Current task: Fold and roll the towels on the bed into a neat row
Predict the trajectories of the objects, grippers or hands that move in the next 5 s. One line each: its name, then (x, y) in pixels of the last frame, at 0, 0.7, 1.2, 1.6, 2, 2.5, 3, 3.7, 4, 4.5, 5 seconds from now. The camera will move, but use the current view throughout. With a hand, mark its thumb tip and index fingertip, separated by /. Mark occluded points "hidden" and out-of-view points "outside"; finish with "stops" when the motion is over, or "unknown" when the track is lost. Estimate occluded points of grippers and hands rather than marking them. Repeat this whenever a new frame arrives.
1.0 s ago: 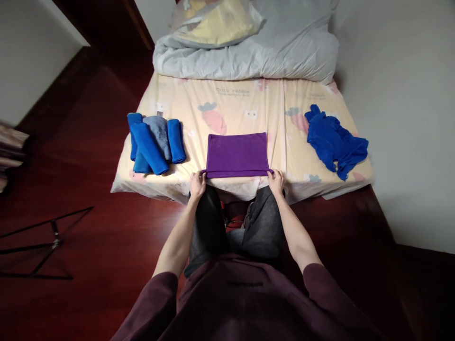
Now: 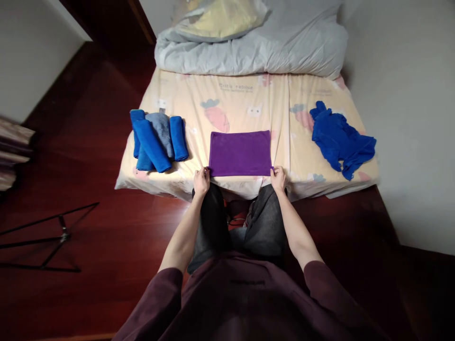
left hand: (208, 171)/(210, 171) (217, 178)/(219, 170) (212, 176)/(219, 167) (209, 177)/(216, 169) (209, 171)/(210, 167) (207, 169)/(207, 165) (207, 169)/(208, 166) (217, 175)/(219, 170) (221, 177)/(221, 167) (212, 174)/(220, 167) (212, 172)/(212, 166)
right hand: (272, 170)/(273, 169) (270, 176)/(265, 171) (270, 175)/(264, 166) (273, 176)/(266, 168) (273, 172)/(269, 167) (271, 168)/(271, 167) (270, 168)/(270, 168) (269, 173)/(264, 169) (265, 177)/(261, 168) (268, 174)/(261, 167) (270, 173)/(265, 167)

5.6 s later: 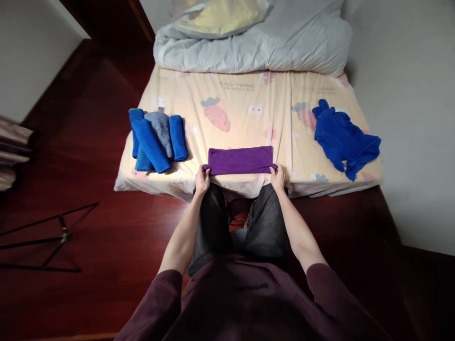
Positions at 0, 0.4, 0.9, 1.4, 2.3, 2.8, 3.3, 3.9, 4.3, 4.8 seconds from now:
purple towel: (241, 161) (240, 162) (240, 163) (240, 162) (239, 165) (239, 168) (240, 167) (240, 166) (240, 164) (247, 147)
left hand: (209, 169)/(208, 167) (207, 167)/(205, 165) (209, 169)/(208, 166) (222, 176)/(223, 164) (211, 167)/(208, 163) (208, 162)/(208, 161) (209, 162)/(205, 160) (222, 164)/(223, 168) (214, 153)/(214, 155) (240, 140)/(234, 132)
right hand: (271, 167)/(272, 164) (271, 167)/(272, 164) (272, 168)/(271, 164) (262, 174)/(258, 166) (269, 168)/(268, 164) (270, 165)/(270, 163) (269, 163)/(271, 166) (272, 162)/(271, 166) (272, 163)/(272, 162) (235, 151)/(239, 138)

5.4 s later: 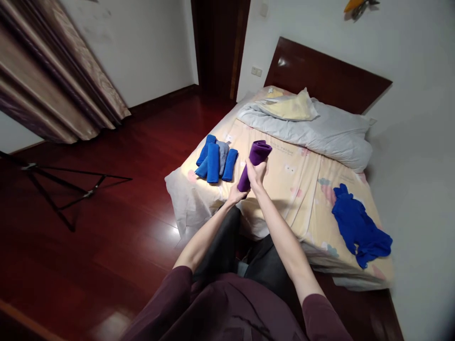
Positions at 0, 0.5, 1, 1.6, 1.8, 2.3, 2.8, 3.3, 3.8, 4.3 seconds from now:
purple towel: (253, 163) (234, 160) (232, 160) (227, 168) stops
long blue towel: (357, 227) (357, 227) (357, 227) (357, 227) (357, 227) (357, 227) (353, 222) (329, 215) (306, 235) (294, 240)
left hand: (250, 192)/(246, 182) (233, 181)/(229, 176) (232, 180)/(227, 173) (233, 212)/(239, 206) (230, 225)/(233, 218) (234, 230)/(236, 220) (237, 229)/(237, 220) (245, 240)/(247, 235) (270, 262)/(281, 258) (254, 263)/(261, 260)
right hand: (248, 159)/(254, 156) (224, 152)/(230, 150) (223, 151)/(232, 146) (246, 199)/(250, 193) (279, 220)/(282, 215) (340, 246)/(341, 242) (341, 240)/(338, 235) (309, 239)/(302, 236) (276, 267)/(271, 261) (279, 265)/(272, 259)

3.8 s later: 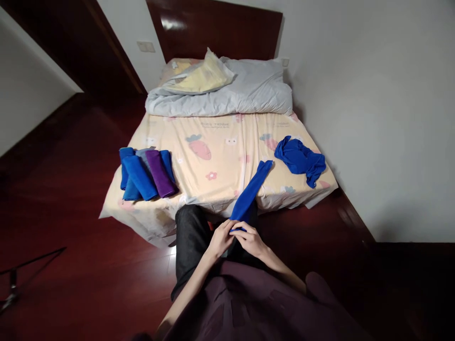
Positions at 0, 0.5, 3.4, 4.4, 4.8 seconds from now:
long blue towel: (250, 193) (239, 203) (190, 250) (220, 215) (233, 197)
left hand: (232, 233)/(241, 224) (215, 245)/(221, 238) unknown
right hand: (235, 235)/(228, 233) (237, 231)/(229, 231) (306, 214)/(312, 219) (321, 205)/(317, 203) (305, 167)/(307, 168)

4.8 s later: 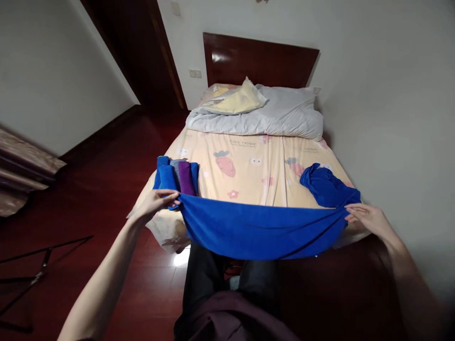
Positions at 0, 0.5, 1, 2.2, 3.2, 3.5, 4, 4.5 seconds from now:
long blue towel: (259, 229) (262, 162) (253, 183) (255, 191) (254, 194) (257, 192) (253, 192) (251, 194)
left hand: (182, 194)/(180, 195) (200, 150)/(198, 152) (202, 193)/(203, 194) (236, 192)/(234, 186) (237, 193)/(236, 185) (230, 192)/(228, 185) (218, 190)/(215, 182) (219, 190)/(216, 181)
right hand: (344, 208)/(345, 208) (330, 167)/(329, 166) (306, 200)/(304, 201) (258, 192)/(255, 184) (290, 197)/(289, 190) (294, 199)/(295, 191) (291, 194)/(292, 189) (296, 180)/(297, 178)

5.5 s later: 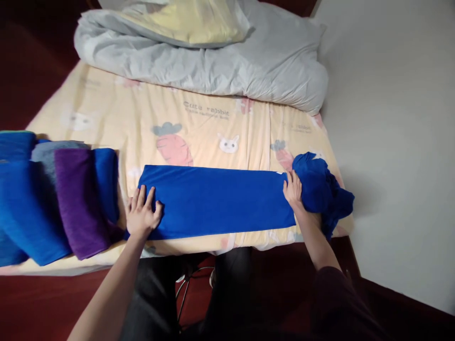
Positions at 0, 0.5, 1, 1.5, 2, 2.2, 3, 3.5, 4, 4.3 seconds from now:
long blue towel: (219, 201) (220, 200) (230, 200) (234, 201) (229, 200) (222, 200) (212, 200) stops
left hand: (161, 203)/(154, 187) (159, 202)/(153, 187) (158, 202)/(152, 187) (187, 188)/(184, 175) (170, 208)/(166, 193) (160, 214)/(154, 199) stops
right hand: (285, 181)/(285, 172) (276, 179)/(280, 170) (270, 196)/(274, 185) (271, 197)/(274, 185) (270, 196)/(274, 185) (270, 196)/(274, 185) (263, 207)/(266, 195) (277, 207)/(281, 196) (275, 178)/(281, 171) (271, 205)/(276, 193)

